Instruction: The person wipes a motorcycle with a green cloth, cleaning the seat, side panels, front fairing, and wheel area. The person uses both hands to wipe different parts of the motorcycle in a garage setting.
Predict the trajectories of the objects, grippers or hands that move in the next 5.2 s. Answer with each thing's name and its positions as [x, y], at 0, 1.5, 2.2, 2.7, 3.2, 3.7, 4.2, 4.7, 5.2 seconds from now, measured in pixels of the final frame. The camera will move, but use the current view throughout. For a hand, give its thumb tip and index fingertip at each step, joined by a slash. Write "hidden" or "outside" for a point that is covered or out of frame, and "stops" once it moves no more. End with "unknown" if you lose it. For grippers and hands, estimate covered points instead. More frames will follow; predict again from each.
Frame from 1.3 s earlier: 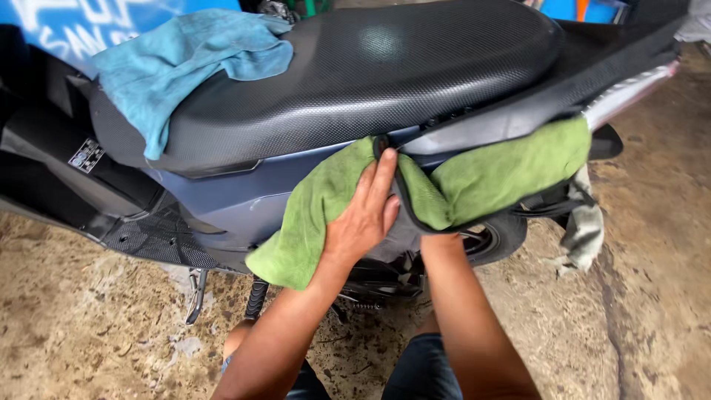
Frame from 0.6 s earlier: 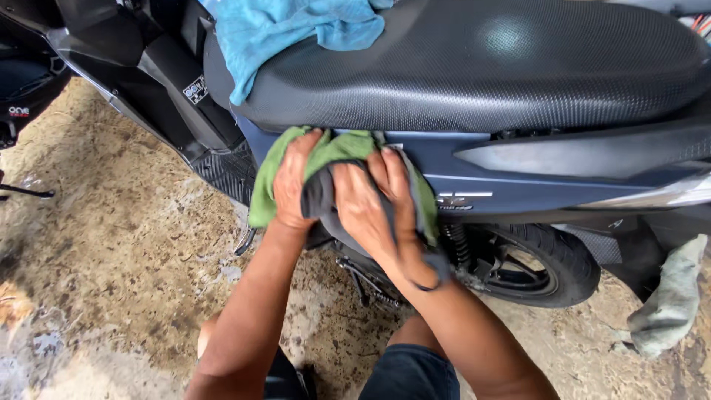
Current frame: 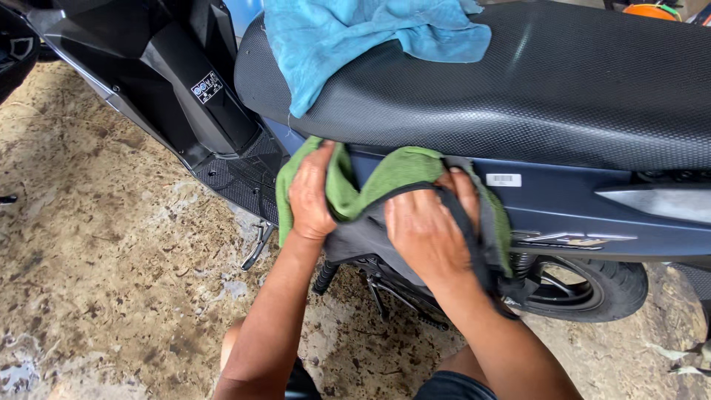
green and gray cloth: [378, 194] [350, 222] [413, 245] [421, 246] [389, 247] [347, 196] [340, 204] [339, 209] [298, 205]
left hand: [350, 179]/[329, 140] [346, 209]/[332, 174] [366, 247]/[341, 208] [370, 255]/[363, 228] [363, 255]/[317, 203] [292, 164]/[278, 139] [287, 164]/[259, 136] [296, 159]/[295, 155] [301, 169]/[293, 144]
right hand: [395, 189]/[409, 171] [388, 200]/[402, 175] [424, 237]/[476, 239] [443, 247]/[491, 250] [401, 242]/[470, 244] [364, 208]/[423, 177] [385, 216]/[439, 211] [373, 204]/[449, 209] [323, 210]/[363, 199]

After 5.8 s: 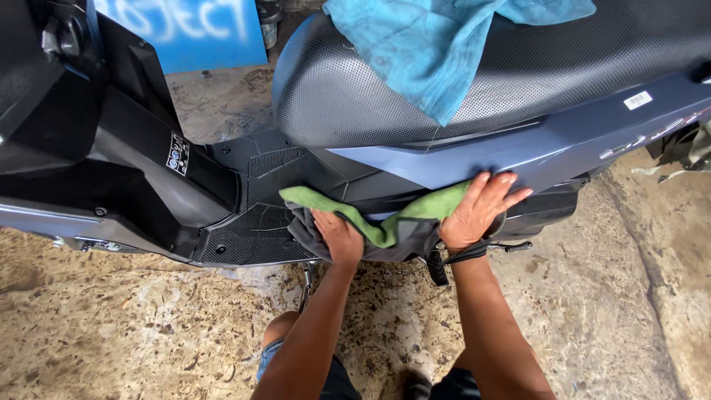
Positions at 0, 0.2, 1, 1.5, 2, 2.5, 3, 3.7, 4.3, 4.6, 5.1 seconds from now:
green and gray cloth: [389, 228] [362, 238] [388, 245] [373, 245] [331, 224] [320, 229] [279, 232] [274, 238] [289, 246] [343, 262] [353, 239]
left hand: [345, 204]/[316, 192] [350, 235]/[325, 208] [382, 233]/[332, 209] [358, 243]/[334, 226] [324, 230]/[310, 215] [319, 240]/[303, 222] [278, 244]/[260, 225] [275, 266]/[262, 267] [282, 238]/[269, 240] [329, 238]/[318, 227] [337, 225]/[332, 207]
right hand: [458, 189]/[488, 169] [399, 215]/[413, 196] [442, 222]/[466, 227] [389, 235]/[414, 221] [351, 212]/[350, 200] [328, 227]/[326, 205] [294, 234]/[291, 206] [286, 238]/[287, 216] [307, 254]/[315, 227] [367, 273]/[375, 265] [377, 237]/[409, 236]

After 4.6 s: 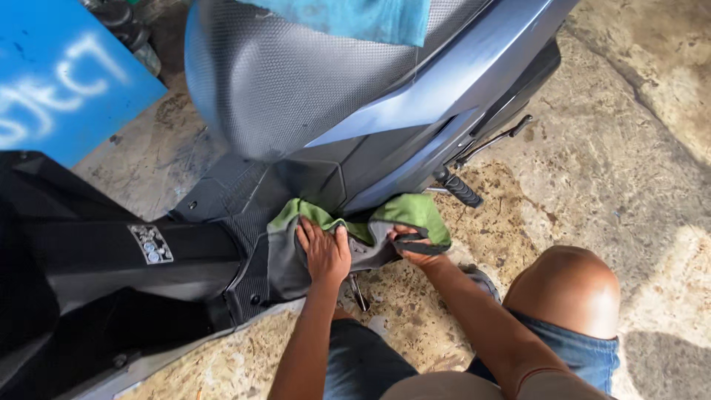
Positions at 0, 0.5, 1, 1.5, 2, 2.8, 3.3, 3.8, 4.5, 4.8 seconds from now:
green and gray cloth: [358, 237] [355, 211] [352, 217] [357, 221] [357, 221] [377, 201] [347, 224] [344, 238] [396, 239] [362, 235]
left hand: [332, 224]/[314, 219] [333, 208]/[316, 194] [334, 207]/[309, 190] [340, 225]/[320, 208] [350, 221]/[325, 208] [354, 191]/[313, 174] [347, 232]/[311, 209] [360, 257]/[319, 234] [375, 248]/[372, 237] [357, 252]/[357, 243]
right hand: [385, 233]/[387, 220] [376, 195]/[405, 176] [381, 190]/[405, 171] [388, 186]/[417, 164] [392, 180]/[431, 160] [437, 147]/[461, 127] [384, 223]/[402, 204] [429, 203]/[403, 195] [499, 224]/[482, 209] [402, 217]/[405, 206]

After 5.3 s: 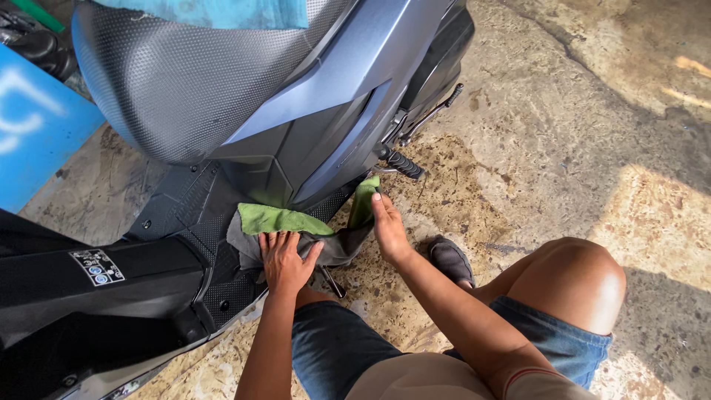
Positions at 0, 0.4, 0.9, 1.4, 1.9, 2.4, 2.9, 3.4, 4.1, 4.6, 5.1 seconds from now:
green and gray cloth: [317, 229] [304, 231] [348, 229] [377, 250] [337, 225] [377, 224] [350, 230] [349, 258] [314, 250] [323, 239] [298, 255]
left hand: [321, 242]/[299, 226] [317, 220]/[288, 205] [325, 206]/[339, 194] [353, 263]/[376, 265] [318, 197]/[339, 183] [319, 222]/[337, 217] [341, 223]/[364, 220] [295, 257]/[316, 239] [244, 291]/[247, 261] [251, 266]/[252, 235] [275, 283]/[274, 256]
right hand: [370, 199]/[357, 199] [384, 201]/[363, 218] [387, 190]/[356, 196] [443, 124]/[406, 101] [386, 220]/[380, 219] [395, 177]/[376, 171] [339, 242]/[327, 215] [397, 209]/[383, 207] [326, 185]/[306, 188] [345, 182]/[323, 183] [296, 265]/[299, 257]

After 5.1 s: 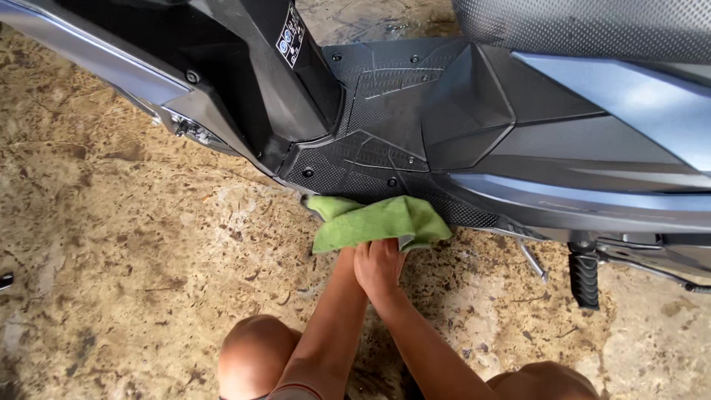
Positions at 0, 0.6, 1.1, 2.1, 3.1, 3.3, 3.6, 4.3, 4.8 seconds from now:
green and gray cloth: [375, 222] [305, 185] [302, 183] [256, 147] [207, 117] [238, 113] [213, 109] [223, 110] [187, 87]
left hand: [338, 216]/[360, 198] [248, 155]/[251, 150] [262, 147]/[260, 146] [255, 116]/[250, 111] [225, 83]/[224, 73] [213, 89]/[219, 76] [195, 84]/[206, 64] [223, 111]/[232, 103] [143, 53]/[177, 49]
right hand: [367, 228]/[375, 226] [339, 207]/[345, 189] [342, 209]/[348, 203] [271, 122]/[264, 93] [253, 63]/[243, 36] [258, 65]/[253, 47] [258, 71]/[258, 46] outside [161, 4]/outside

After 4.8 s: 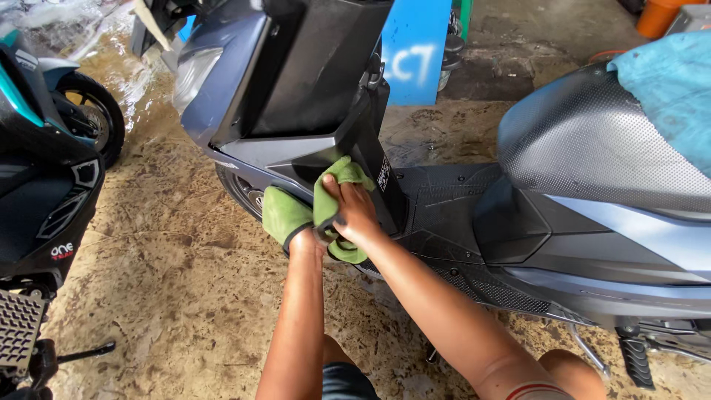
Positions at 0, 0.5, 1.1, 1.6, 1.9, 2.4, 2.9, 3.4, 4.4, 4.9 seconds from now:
green and gray cloth: [320, 209] [290, 203] [304, 158] [291, 149] [295, 146] [285, 166] [292, 144] [292, 150] [230, 94] [253, 120]
left hand: [296, 189]/[312, 185] [307, 177]/[306, 168] [305, 168]/[288, 148] [328, 173]/[314, 152] [318, 176]/[303, 155] [321, 166]/[307, 144] [291, 155]/[269, 131] [336, 186]/[320, 157] [244, 95]/[218, 61] [277, 130]/[256, 103]
right hand: [321, 168]/[329, 158] [322, 187]/[327, 181] [310, 180]/[321, 154] [295, 109]/[324, 88] [296, 104]/[333, 82] [297, 132]/[312, 107] [304, 97]/[322, 82] [217, 156]/[245, 106] [232, 20]/outside [248, 110]/[258, 61]

